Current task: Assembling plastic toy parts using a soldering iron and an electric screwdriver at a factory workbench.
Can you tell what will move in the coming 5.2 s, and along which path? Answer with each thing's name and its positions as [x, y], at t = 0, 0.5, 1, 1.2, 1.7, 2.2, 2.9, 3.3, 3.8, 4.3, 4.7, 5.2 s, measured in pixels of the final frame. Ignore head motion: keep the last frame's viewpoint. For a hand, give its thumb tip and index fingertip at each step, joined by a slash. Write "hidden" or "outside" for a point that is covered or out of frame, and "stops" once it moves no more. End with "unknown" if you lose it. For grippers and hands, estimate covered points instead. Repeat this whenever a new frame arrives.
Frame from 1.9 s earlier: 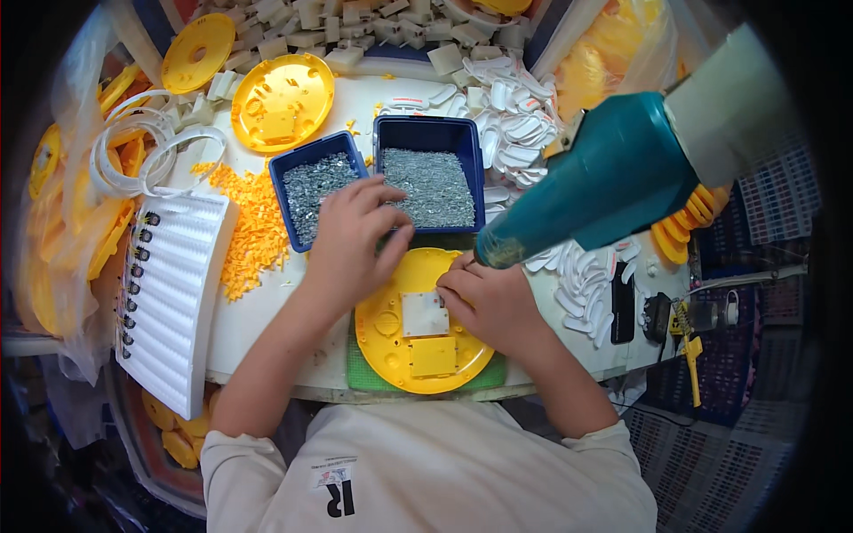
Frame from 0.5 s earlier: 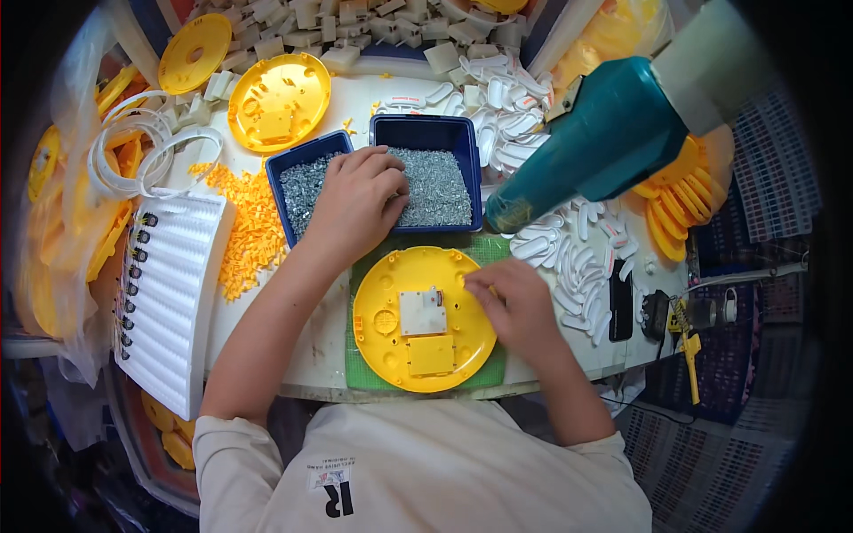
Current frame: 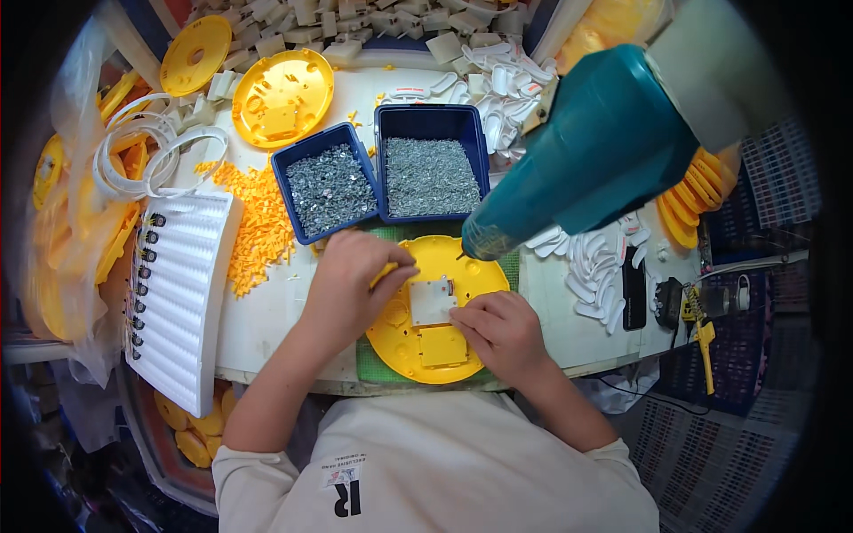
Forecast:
teal electric screwdriver: [593, 149] [593, 149] [593, 149] [582, 136] [567, 288] [553, 328] [571, 255] [545, 244] [528, 236] [476, 245] [498, 248] [474, 344]
left hand: [405, 271]/[401, 263] [415, 333]/[411, 320] [433, 333]/[440, 281] [436, 333]/[441, 281] [442, 331]/[442, 283] [460, 329]/[456, 264] [425, 359]/[428, 298] [420, 369]/[420, 319] [418, 367]/[421, 320] [422, 365]/[426, 316] [421, 363]/[425, 313] [420, 359]/[419, 303]
right hand: [460, 325]/[457, 315] [463, 327]/[460, 314] [584, 200]/[591, 113] [607, 220]/[515, 128] [598, 304]/[488, 250] [564, 317]/[471, 298] [597, 275]/[482, 210] [585, 266]/[459, 210] [564, 252]/[448, 216] [514, 262]/[400, 235] [545, 275]/[417, 216] [509, 355]/[417, 310]

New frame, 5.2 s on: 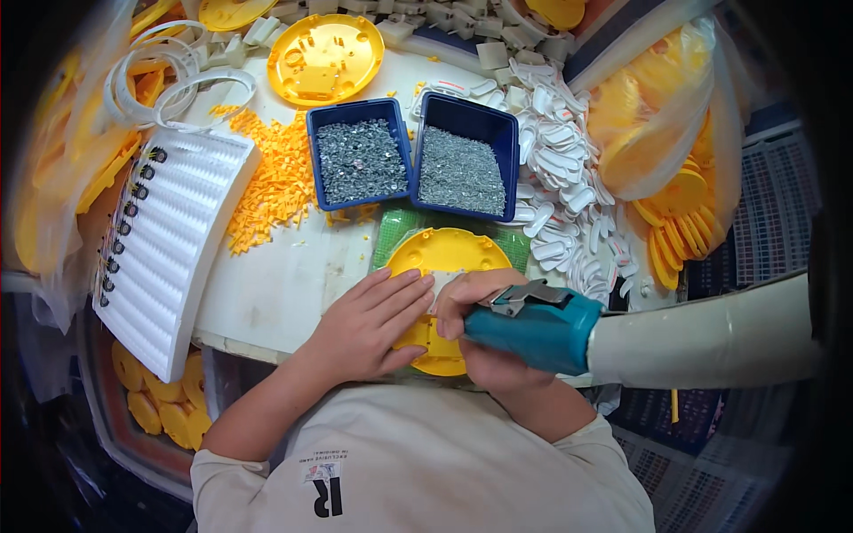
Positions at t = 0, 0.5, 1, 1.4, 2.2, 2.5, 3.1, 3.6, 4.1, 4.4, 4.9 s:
teal electric screwdriver: [533, 329] [612, 288] [631, 215] [639, 176] [639, 176] [639, 176] [639, 176] [639, 176] [642, 214] [568, 253] [588, 273]
small round speaker with wired circuit board: [157, 155] [157, 155] [156, 159] [161, 157] [240, 178] [416, 343] [405, 298] [425, 297] stops
left hand: [417, 350]/[428, 292] [412, 338]/[421, 278] [161, 158]/[157, 152] [160, 155]/[154, 151] [210, 193]/[206, 174] [391, 364]/[409, 350] [359, 248]/[362, 220] [358, 171]/[353, 162] [413, 282]/[407, 269] [443, 325]/[440, 314] [442, 318]/[437, 308]
right hand: [548, 346]/[446, 297] [652, 327]/[578, 218] [582, 282]/[558, 230] [554, 292]/[547, 248] [481, 318]/[460, 292] [422, 352]/[412, 340] [413, 308]/[416, 293] [487, 287]/[500, 274] [675, 253]/[564, 160] [610, 280]/[501, 209] [631, 300]/[516, 233]

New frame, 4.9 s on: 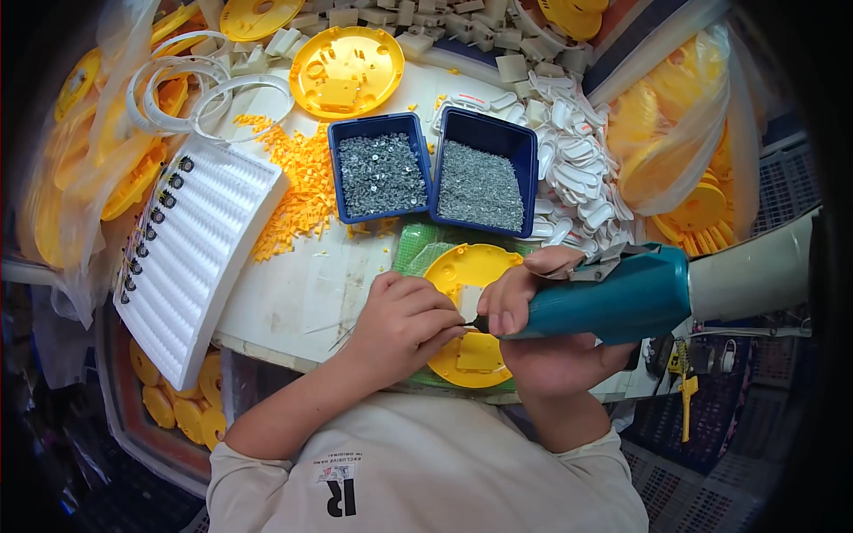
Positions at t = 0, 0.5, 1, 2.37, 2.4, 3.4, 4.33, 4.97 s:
teal electric screwdriver: [600, 296] [609, 295] [561, 254] [586, 315] [587, 318] [581, 311] [518, 325] [599, 235]
left hand: [459, 332]/[454, 322] [394, 195]/[394, 178] [385, 194]/[380, 186] [439, 335]/[440, 323] [438, 333]/[439, 322] [441, 351]/[437, 307] [435, 369]/[435, 306] [388, 294]/[396, 261]
right hand: [641, 324]/[531, 254] [662, 324]/[543, 249] [617, 283]/[509, 216] [616, 337]/[511, 247] [615, 339]/[512, 253] [618, 345]/[514, 265] [533, 322]/[455, 289] [635, 316]/[553, 207]

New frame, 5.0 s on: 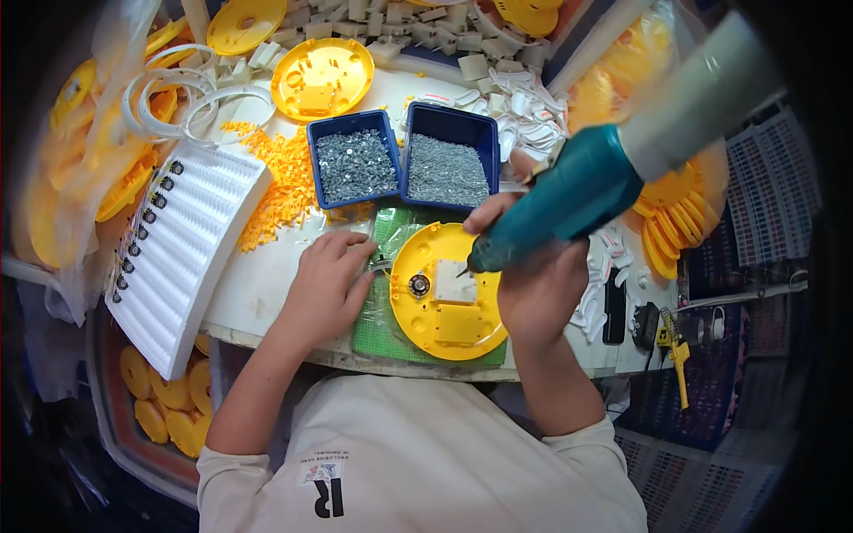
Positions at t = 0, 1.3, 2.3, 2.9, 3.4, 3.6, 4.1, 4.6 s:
teal electric screwdriver: [560, 200] [529, 130] stops
yellow soldering iron: [680, 362] [692, 378] [562, 352] [553, 356] [513, 350] [506, 350] [502, 352] [498, 354]
left hand: [367, 277]/[372, 245] [358, 312]/[367, 296] [347, 308]/[341, 301] [422, 357]/[430, 353] [411, 307]/[416, 297] [418, 312]/[424, 304] [419, 307]/[422, 301] unknown
right hand: [592, 244]/[505, 167] [694, 373]/[690, 375] [577, 366]/[581, 330] [564, 373]/[577, 339] [517, 376]/[538, 343] [512, 375]/[531, 345] [508, 379]/[528, 351] [495, 382]/[515, 350]

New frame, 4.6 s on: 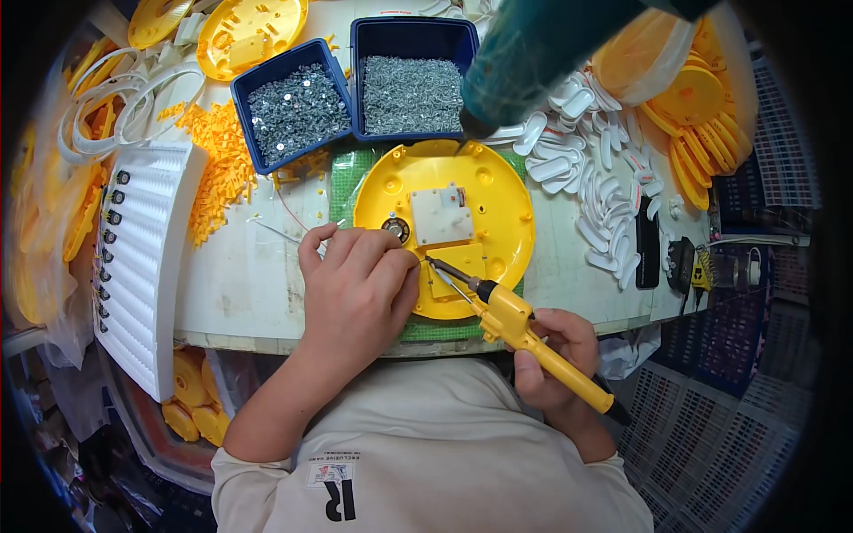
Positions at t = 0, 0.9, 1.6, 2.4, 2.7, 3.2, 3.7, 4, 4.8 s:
yellow soldering iron: [512, 322] [509, 323] [523, 318] [534, 318] [538, 316] [569, 327] [562, 338] [544, 341] [538, 344]
right hand: [511, 355]/[533, 314] [510, 356]/[533, 315] [531, 355]/[560, 311] [539, 355]/[570, 309] [544, 354]/[573, 307] [573, 360]/[601, 319] [564, 368]/[591, 338] [548, 370]/[575, 343] [539, 375]/[568, 345]

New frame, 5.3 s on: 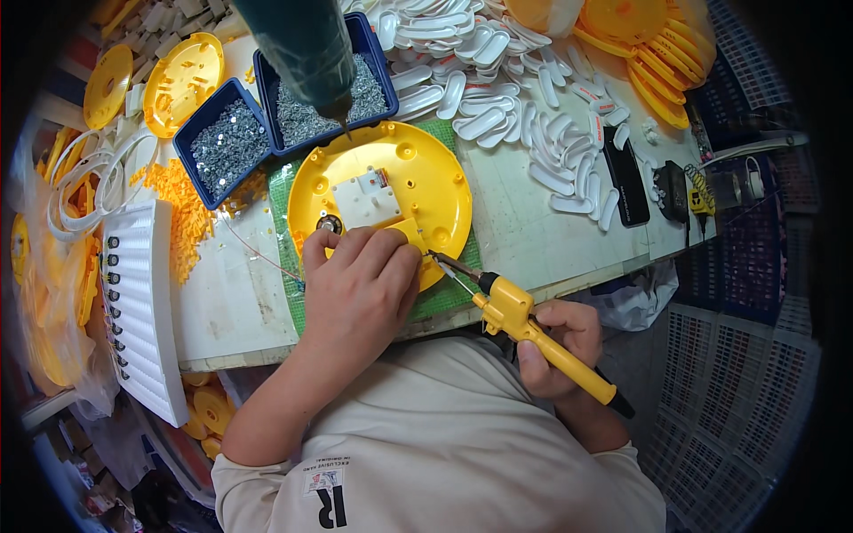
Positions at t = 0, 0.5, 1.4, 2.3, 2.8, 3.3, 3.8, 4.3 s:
yellow soldering iron: [510, 310] [530, 300] [493, 161] [481, 214] [481, 210] [527, 224] [508, 252] [503, 250]
round yellow toy base with white gearbox: [378, 209] [378, 209] [379, 215] [368, 250] stops
left hand: [410, 269]/[410, 259] [409, 268]/[411, 260] [271, 284]/[275, 260] [411, 293]/[416, 272] [415, 283]/[412, 271] [336, 233]/[322, 233] [367, 241]/[354, 241] [365, 241]/[352, 241]
right hand: [521, 344]/[546, 310] [531, 340]/[553, 295] [466, 210]/[475, 154] [454, 277]/[465, 220] [450, 278]/[465, 221] [553, 240]/[549, 187] [536, 266]/[526, 237] [531, 263]/[520, 235]

